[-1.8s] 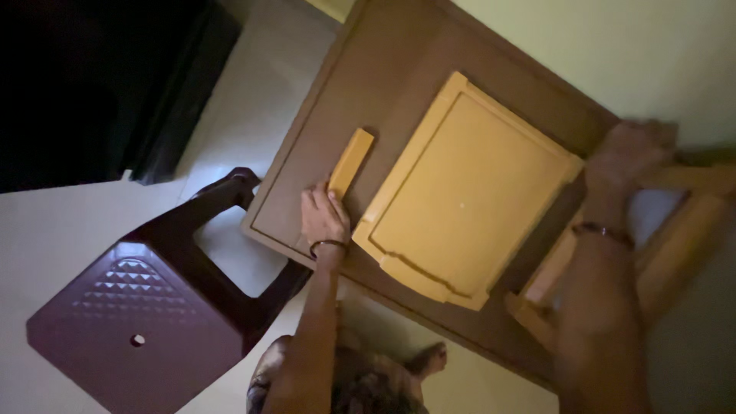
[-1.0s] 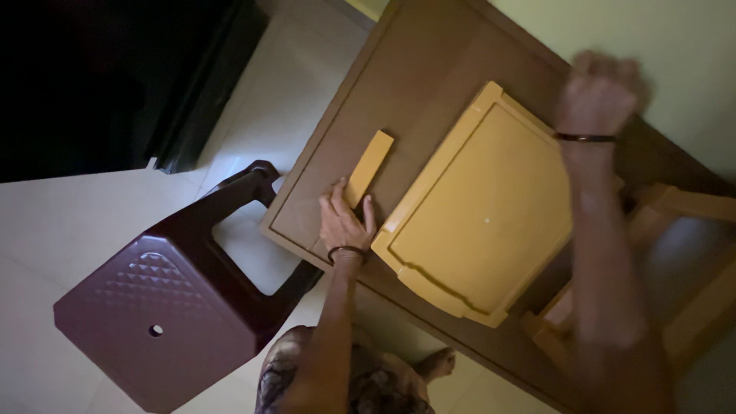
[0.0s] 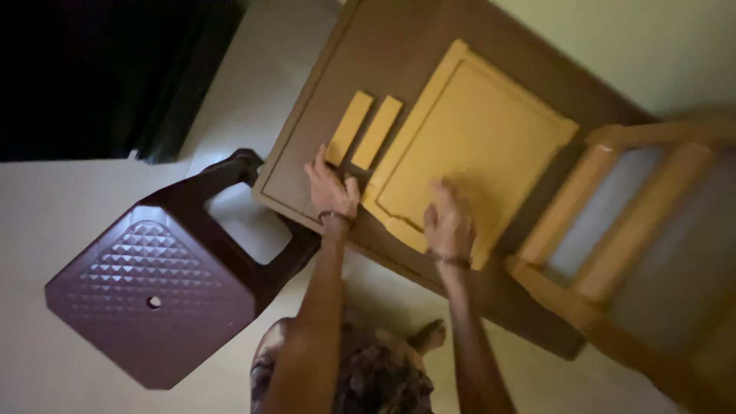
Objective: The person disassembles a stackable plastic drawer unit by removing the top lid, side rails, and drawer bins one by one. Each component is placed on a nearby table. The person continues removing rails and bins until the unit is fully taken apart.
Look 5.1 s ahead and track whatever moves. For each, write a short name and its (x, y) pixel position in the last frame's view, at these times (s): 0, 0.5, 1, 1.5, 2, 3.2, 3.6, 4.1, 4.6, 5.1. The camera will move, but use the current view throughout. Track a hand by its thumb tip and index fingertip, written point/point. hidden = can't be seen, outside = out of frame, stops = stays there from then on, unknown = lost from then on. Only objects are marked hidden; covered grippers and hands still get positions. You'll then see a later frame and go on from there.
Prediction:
left hand: (346, 178)/(319, 147) (360, 236)/(342, 209) (351, 262)/(337, 236) (372, 346)/(371, 327) (505, 381)/(511, 356) unknown
right hand: (433, 204)/(437, 179) (420, 284)/(444, 265) (440, 322)/(445, 298) outside outside unknown

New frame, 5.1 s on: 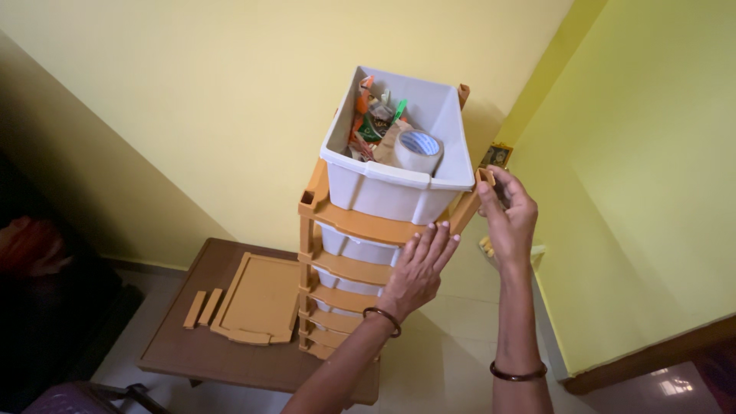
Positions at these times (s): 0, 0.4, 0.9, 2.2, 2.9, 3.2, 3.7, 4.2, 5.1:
short orange plastic rail: (470, 201) (471, 200) (493, 196) (253, 322) (194, 346) (183, 351) (185, 337) (193, 307) (190, 312)
left hand: (434, 268)/(453, 234) (433, 269)/(453, 235) (431, 270)/(452, 235) (263, 360)/(272, 352) (220, 398)/(226, 393) (210, 404)/(216, 400) (203, 388)/(206, 386) (202, 348)/(204, 349) (255, 390)/(260, 384)
right hand: (483, 184)/(491, 169) (482, 183)/(491, 167) (516, 174)/(524, 156) (281, 337)/(279, 326) (222, 388)/(229, 378) (210, 394)/(215, 388) (211, 389)/(212, 381) (244, 399)/(247, 394) (250, 396)/(250, 385)

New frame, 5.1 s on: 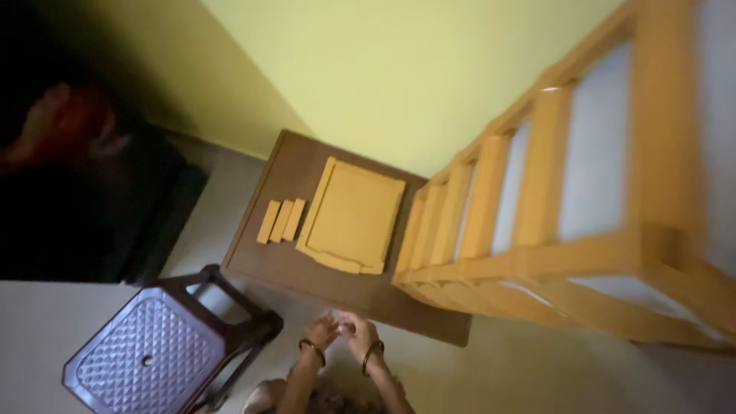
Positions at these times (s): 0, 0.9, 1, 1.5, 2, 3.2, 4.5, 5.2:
left hand: (338, 309)/(341, 300) (459, 298)/(459, 283) (475, 296)/(476, 279) (704, 379)/(728, 340) outside outside outside (515, 385)/(518, 362)
right hand: (340, 324)/(339, 311) (469, 310)/(466, 300) (492, 309)/(487, 299) (680, 338)/(679, 320) outside outside outside (601, 371)/(592, 332)

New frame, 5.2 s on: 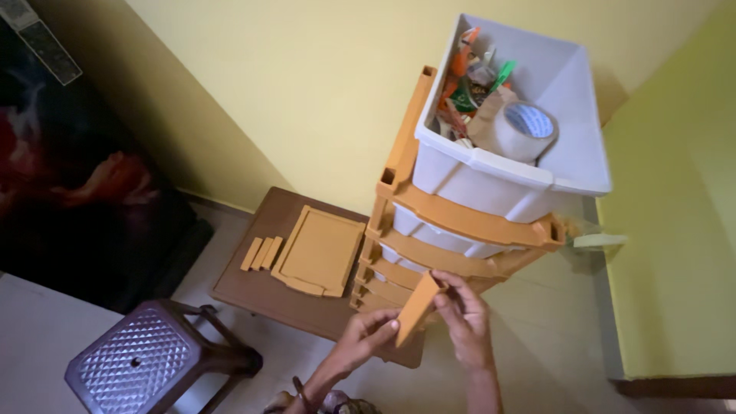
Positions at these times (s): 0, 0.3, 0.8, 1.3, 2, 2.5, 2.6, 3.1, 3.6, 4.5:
short orange plastic rail: (417, 308) (354, 302) (295, 298) (271, 301) (252, 297) (268, 257) (270, 251) (267, 246) stops
left hand: (396, 325)/(406, 315) (346, 333)/(353, 318) (302, 334)/(306, 325) (285, 341)/(287, 333) (262, 336)/(261, 331) (275, 297)/(275, 287) (277, 293)/(277, 282) (277, 324)/(281, 318) (304, 325)/(307, 315) (387, 299)/(392, 286)
right hand: (438, 295)/(436, 272) (377, 294)/(381, 270) (314, 337)/(318, 322) (285, 340)/(288, 330) (265, 336)/(267, 329) (280, 288)/(284, 282) (281, 284)/(286, 278) (281, 332)/(280, 325) (298, 325)/(296, 320) (387, 300)/(385, 294)

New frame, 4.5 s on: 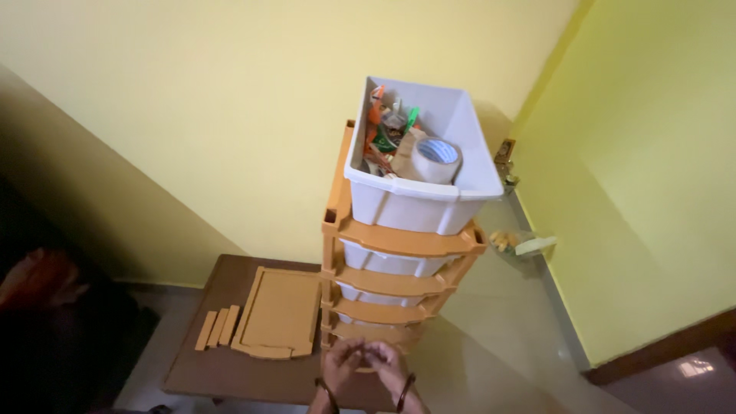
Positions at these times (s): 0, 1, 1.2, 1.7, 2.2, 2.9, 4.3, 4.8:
white drawer bin with tape and odds and ends: (420, 155) (420, 155) (420, 155) (419, 152) (421, 156) (297, 173) outside outside
left hand: (362, 348)/(364, 334) (351, 208)/(338, 189) (351, 171)/(336, 158) (361, 162)/(365, 150) (356, 164)/(358, 144) (210, 234)/(204, 196) outside outside
right hand: (362, 349)/(359, 344) (489, 228)/(484, 214) (508, 195)/(498, 184) (492, 180)/(489, 176) (493, 184)/(491, 172) (394, 212)/(388, 191) outside outside

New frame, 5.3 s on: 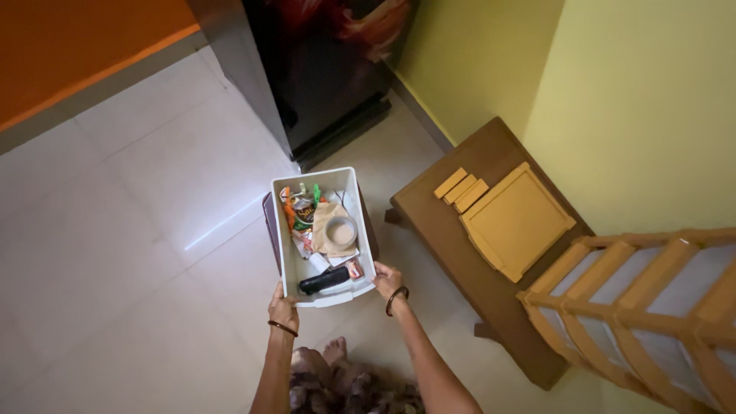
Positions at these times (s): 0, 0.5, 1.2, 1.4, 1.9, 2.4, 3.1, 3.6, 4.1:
white drawer bin with tape and odds and ends: (323, 237) (326, 239) (355, 252) (355, 252) (355, 252) (355, 252) (355, 252) hidden hidden
left hand: (297, 295)/(288, 267) (303, 290)/(287, 270) (414, 298)/(404, 264) (449, 301)/(453, 272) (558, 342)/(571, 321) outside outside outside outside
right hand: (368, 272)/(367, 256) (375, 272)/(373, 255) (451, 305)/(453, 290) (483, 313)/(485, 298) (580, 350)/(589, 337) outside/(726, 409) outside outside outside

